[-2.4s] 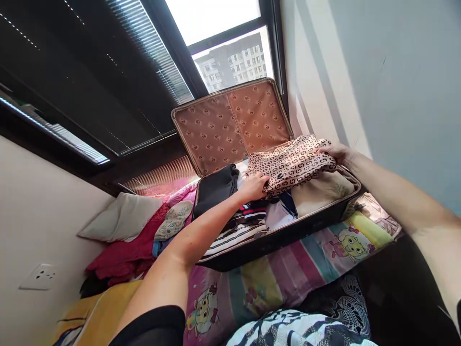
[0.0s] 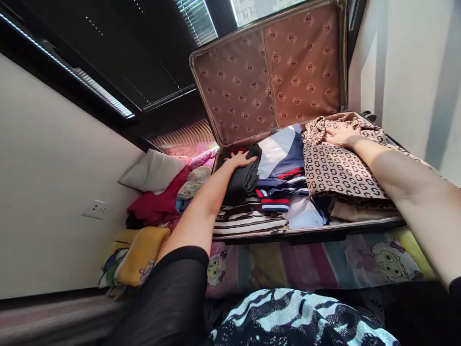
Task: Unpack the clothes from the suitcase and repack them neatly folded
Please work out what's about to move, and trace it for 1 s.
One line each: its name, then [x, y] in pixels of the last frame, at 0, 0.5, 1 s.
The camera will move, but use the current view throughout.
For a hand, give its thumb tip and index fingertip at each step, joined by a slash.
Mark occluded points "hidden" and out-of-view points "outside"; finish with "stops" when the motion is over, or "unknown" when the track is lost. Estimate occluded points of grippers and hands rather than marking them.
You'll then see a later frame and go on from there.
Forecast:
left hand: [262, 153]/[253, 151] [233, 178]/[231, 170] [181, 231]/[180, 225]

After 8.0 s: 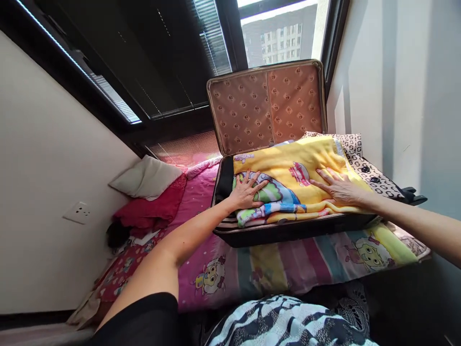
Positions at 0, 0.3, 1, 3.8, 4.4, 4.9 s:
tan suitcase straps with buckle: hidden hidden hidden hidden [271, 145] [269, 136]
left hand: [261, 205]/[266, 182] [266, 182]/[264, 168] [269, 172]/[262, 161] [271, 148]/[268, 146] [269, 157]/[271, 149] [270, 143]/[272, 140]
right hand: [322, 199]/[311, 182] [343, 203]/[332, 187] [311, 157]/[307, 147] [280, 188]/[276, 181] unknown

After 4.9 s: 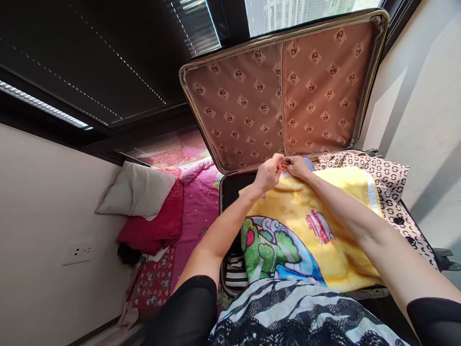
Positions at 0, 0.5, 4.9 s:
tan suitcase straps with buckle: [284, 163] [295, 194] [301, 208]
left hand: [285, 175]/[288, 171] [299, 205]/[296, 205] unknown

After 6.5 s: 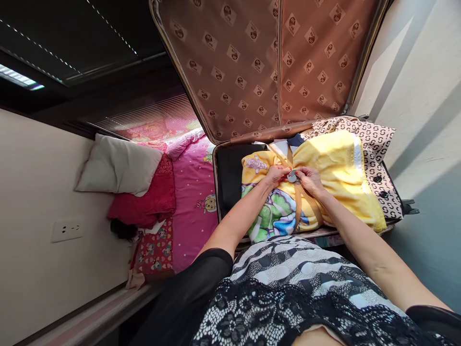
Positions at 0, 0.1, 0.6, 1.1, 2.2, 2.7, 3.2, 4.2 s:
black suitcase: [282, 127] [282, 127] [282, 127] [282, 127] [282, 127] [282, 127] [286, 123] [343, 210]
left hand: [294, 169]/[288, 171] [295, 169]/[288, 172] [294, 171]/[287, 174] [294, 171]/[288, 174] [249, 186]/[248, 166] [249, 116]/[236, 83] outside [220, 148]/[226, 135]
right hand: [292, 170]/[293, 175] [292, 171]/[292, 176] [296, 175]/[294, 181] [297, 184]/[290, 181] [295, 198]/[298, 181] [292, 187]/[290, 172] [275, 192]/[272, 179] [293, 192]/[289, 183]

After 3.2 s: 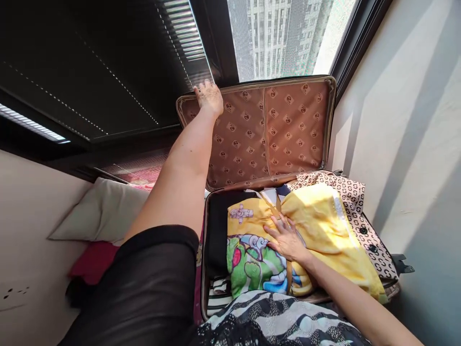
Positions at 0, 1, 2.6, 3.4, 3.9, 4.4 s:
brown patterned garment: [357, 211] [357, 211] hidden [384, 259] hidden hidden
black suitcase: [274, 178] [321, 276] [321, 220] [322, 256] [298, 245] [296, 244]
left hand: [236, 96]/[213, 86] [212, 209]/[220, 195] [200, 208]/[208, 192] [225, 274]/[236, 245] [248, 331]/[253, 325] [221, 277]/[208, 269]
right hand: [268, 242]/[264, 227] [285, 244]/[281, 234] unknown

